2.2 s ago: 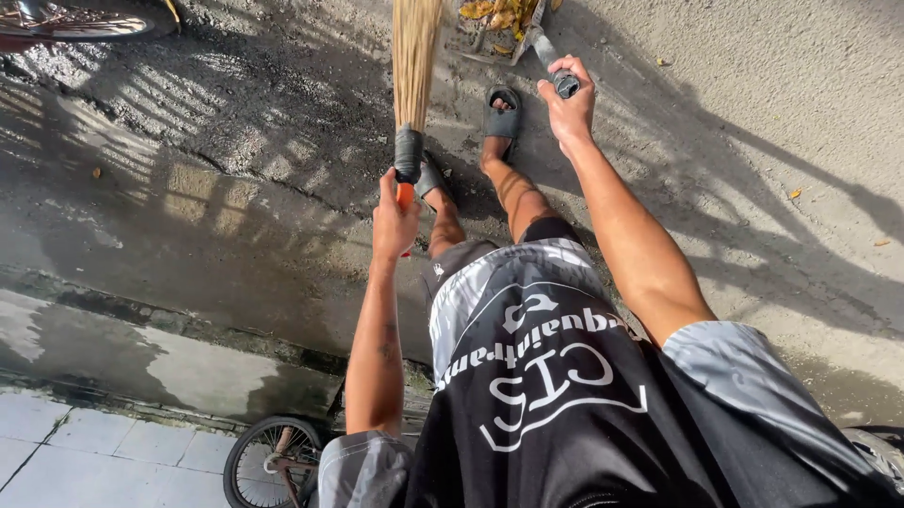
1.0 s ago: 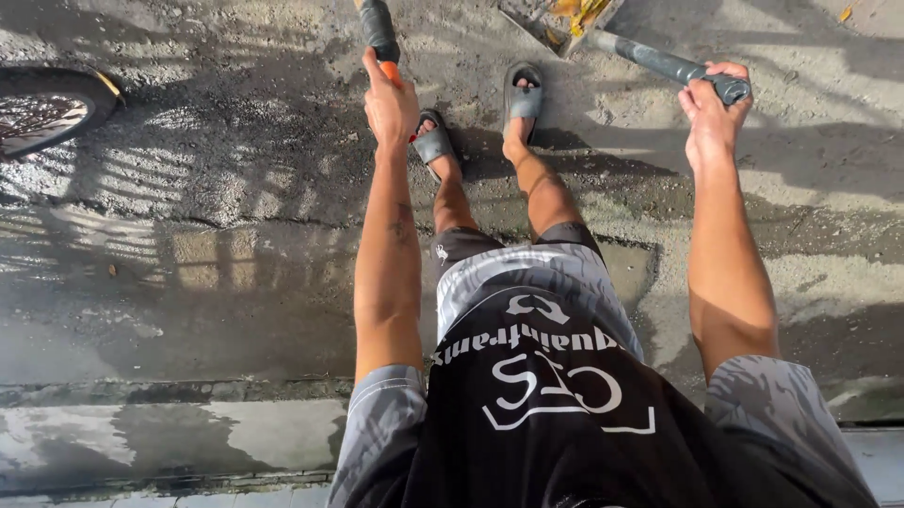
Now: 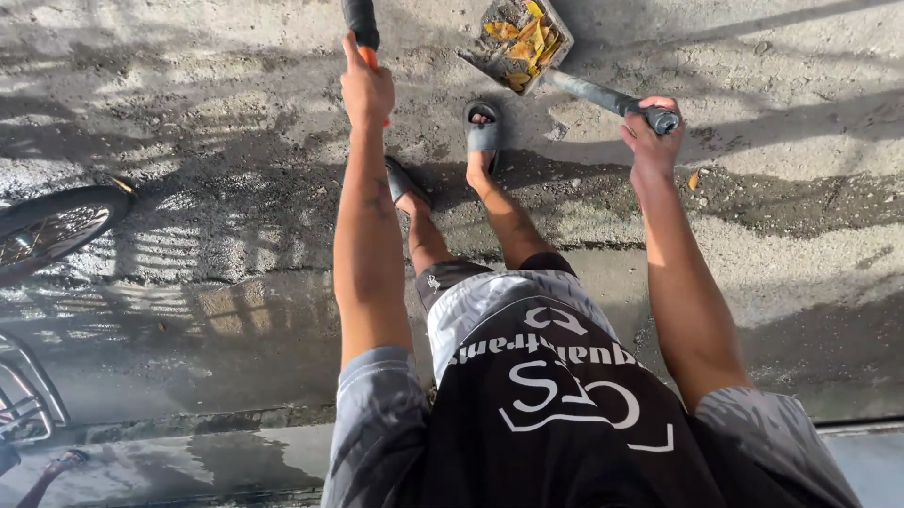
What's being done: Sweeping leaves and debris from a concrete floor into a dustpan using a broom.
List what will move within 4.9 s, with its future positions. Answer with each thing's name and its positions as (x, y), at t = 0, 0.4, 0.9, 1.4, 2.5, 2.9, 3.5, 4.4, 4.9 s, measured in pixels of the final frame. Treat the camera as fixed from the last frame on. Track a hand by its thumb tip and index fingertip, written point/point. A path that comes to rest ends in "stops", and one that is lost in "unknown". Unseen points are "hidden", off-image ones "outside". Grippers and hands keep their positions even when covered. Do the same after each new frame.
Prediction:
stick broom with orange handle: (359, 14) (404, 21) (485, 46) outside outside outside outside outside outside
gray long-handled dustpan: (531, 54) (559, 49) (566, 49) (571, 36) outside outside outside outside outside
left hand: (371, 75)/(357, 38) (378, 122)/(375, 74) (453, 129)/(456, 96) (345, 60)/(326, 6) outside (176, 127)/(143, 97) (96, 80)/(65, 40) outside outside
right hand: (624, 112)/(641, 103) (628, 107)/(642, 101) (619, 105)/(633, 99) (629, 110)/(645, 105) outside outside outside outside outside

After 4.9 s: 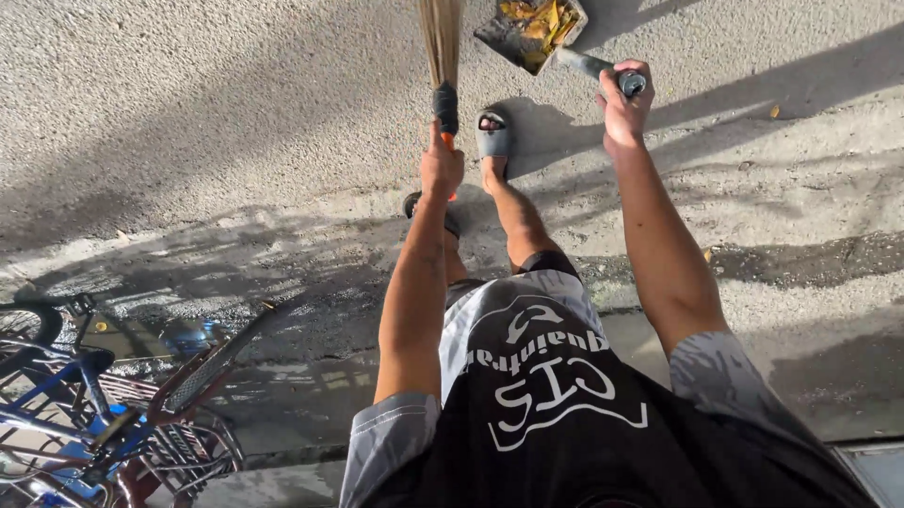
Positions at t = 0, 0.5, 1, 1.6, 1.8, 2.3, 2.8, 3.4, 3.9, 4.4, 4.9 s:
stick broom with orange handle: (444, 63) (428, 138) (303, 273) (183, 277) (129, 264) outside outside outside outside outside outside
gray long-handled dustpan: (542, 37) (539, 35) (418, 46) (178, 5) outside outside outside outside outside outside outside
left hand: (455, 153)/(439, 118) (443, 250)/(420, 218) (351, 290)/(332, 290) (233, 287)/(228, 289) (180, 275)/(180, 278) outside outside outside outside outside outside
right hand: (604, 65)/(616, 67) (608, 71)/(622, 75) (519, 17)/(536, 16) outside outside outside outside outside outside outside outside

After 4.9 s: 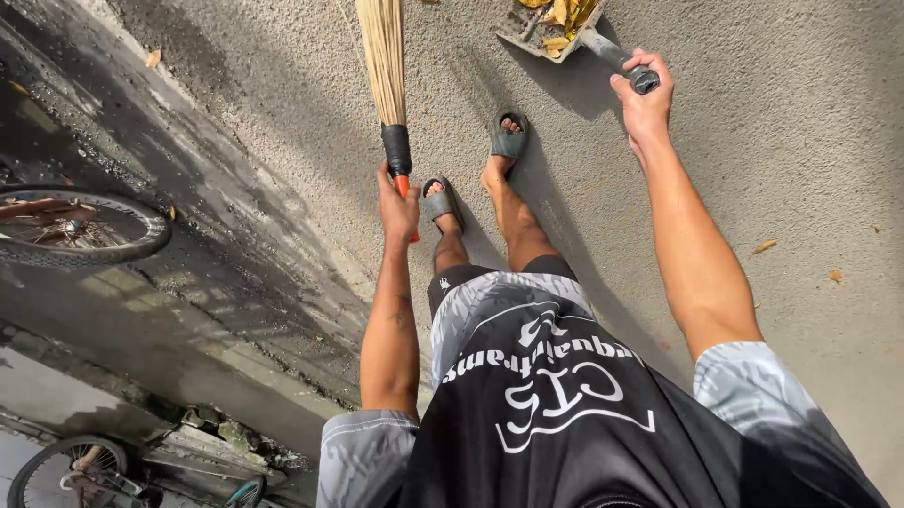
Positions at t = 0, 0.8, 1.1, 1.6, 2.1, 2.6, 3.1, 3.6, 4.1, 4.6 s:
stick broom with orange handle: (390, 92) (384, 187) (450, 173) (454, 164) (438, 164) (353, 202) (255, 230) (159, 210) (76, 158) (69, 160)
gray long-handled dustpan: (568, 25) (517, 58) (496, 78) (500, 73) (498, 71) (471, 62) (373, 99) (171, 28) outside (6, 6)
left hand: (415, 186)/(387, 160) (428, 234)/(411, 232) (478, 233)/(462, 226) (482, 221)/(468, 215) (469, 218)/(453, 210) (393, 275)/(376, 262) (297, 266)/(279, 261) (224, 250)/(214, 248) (141, 182)/(131, 186) (113, 227)/(118, 218)
right hand: (612, 75)/(624, 67) (572, 87)/(571, 72) (550, 102)/(541, 89) (545, 111)/(539, 97) (528, 101)/(534, 91) (527, 94)/(536, 90) (470, 106)/(481, 112) outside/(268, 2) outside outside

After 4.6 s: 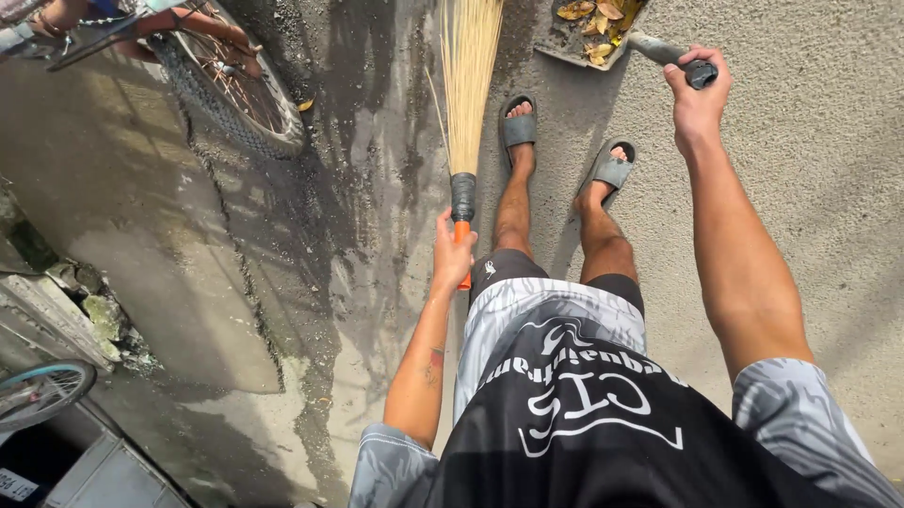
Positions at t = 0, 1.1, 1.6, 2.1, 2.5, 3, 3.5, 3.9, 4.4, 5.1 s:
stick broom with orange handle: (465, 134) (335, 203) (387, 201) (402, 185) (316, 175) (330, 282) (303, 351) (296, 396) (212, 386) outside
gray long-handled dustpan: (607, 32) (440, 82) (428, 109) (436, 97) (440, 107) (469, 211) (392, 284) (300, 319) (199, 309) (31, 195)
left hand: (471, 232)/(452, 207) (382, 251)/(363, 243) (408, 283)/(394, 256) (393, 259)/(387, 228) (330, 260)/(315, 232) (353, 320)/(334, 305) (345, 374)/(328, 366) (325, 408)/(315, 403) (259, 404)/(249, 397) (45, 294)/(26, 274)
right hand: (668, 66)/(683, 57) (506, 106)/(507, 93) (477, 111)/(478, 101) (473, 118)/(478, 111) (500, 148)/(508, 140) (518, 241)/(529, 238) (428, 301)/(439, 294) (337, 325)/(350, 320) (234, 310)/(239, 305) (76, 205)/(79, 200)

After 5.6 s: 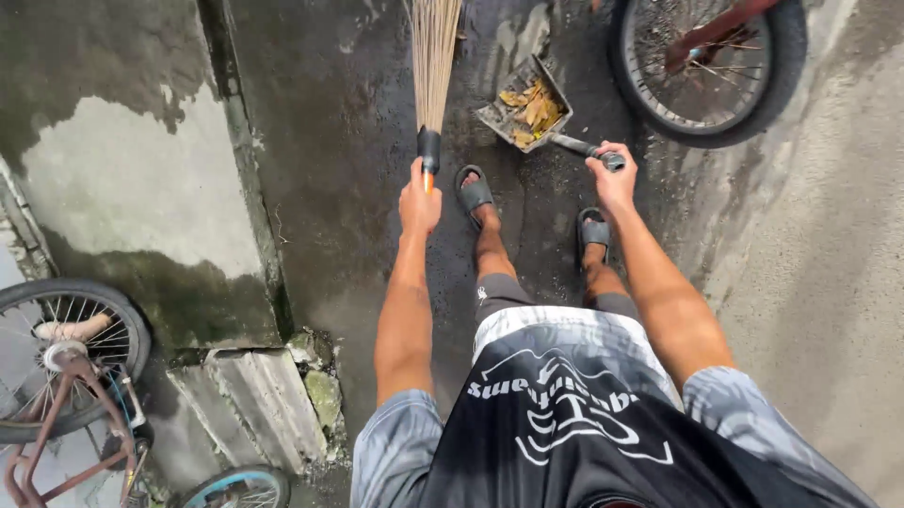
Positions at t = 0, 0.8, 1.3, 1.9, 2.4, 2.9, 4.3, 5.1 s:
stick broom with orange handle: (431, 99) (407, 88) (447, 119) (435, 112) (467, 155) (494, 184) (277, 270) (265, 253)
gray long-handled dustpan: (531, 114) (510, 66) (523, 68) (526, 81) (526, 81) (537, 97) (227, 190) (208, 140)
left hand: (432, 188)/(419, 156) (412, 177)/(397, 147) (453, 206)/(435, 179) (450, 196)/(432, 166) (476, 237)/(457, 208) (504, 263)/(488, 239) (327, 327)/(313, 313) (323, 281)/(306, 281)
right hand: (586, 154)/(596, 144) (551, 102)/(558, 97) (557, 113)/(563, 104) (549, 125)/(553, 116) (564, 121)/(571, 112) (570, 135)/(575, 125) (247, 165)/(233, 158) (227, 110)/(209, 104)

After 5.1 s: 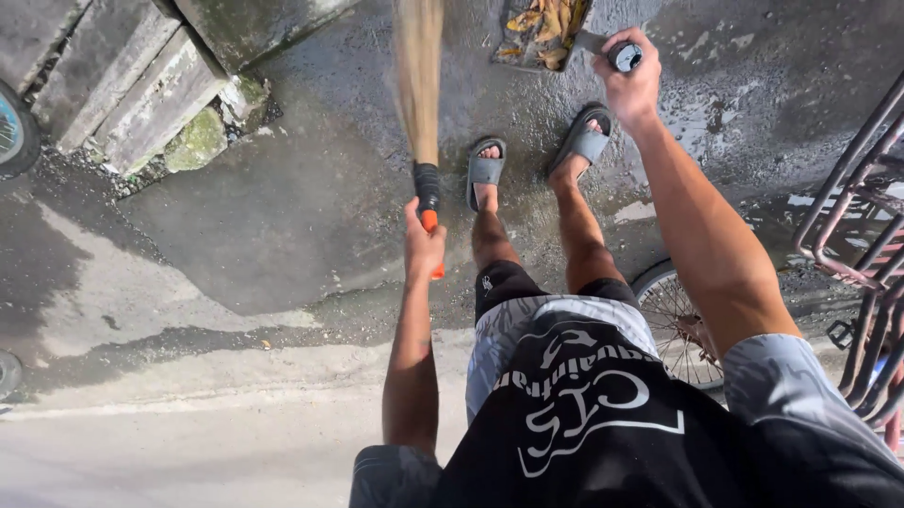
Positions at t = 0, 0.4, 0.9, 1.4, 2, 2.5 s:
stick broom with orange handle: (422, 127) (526, 98) (549, 100) (554, 92) (597, 111) (593, 117)
gray long-handled dustpan: (551, 34) (605, 17) (612, 1) outside outside outside
left hand: (439, 222)/(419, 192) (517, 194)/(503, 159) (556, 199)/(528, 175) (564, 185)/(535, 159) (601, 196)/(570, 177) (584, 205)/(562, 179)
right hand: (597, 57)/(605, 40) (619, 44)/(627, 22) (635, 49)/(639, 28) (631, 53)/(637, 37) (671, 71)/(682, 54) (669, 71)/(681, 60)

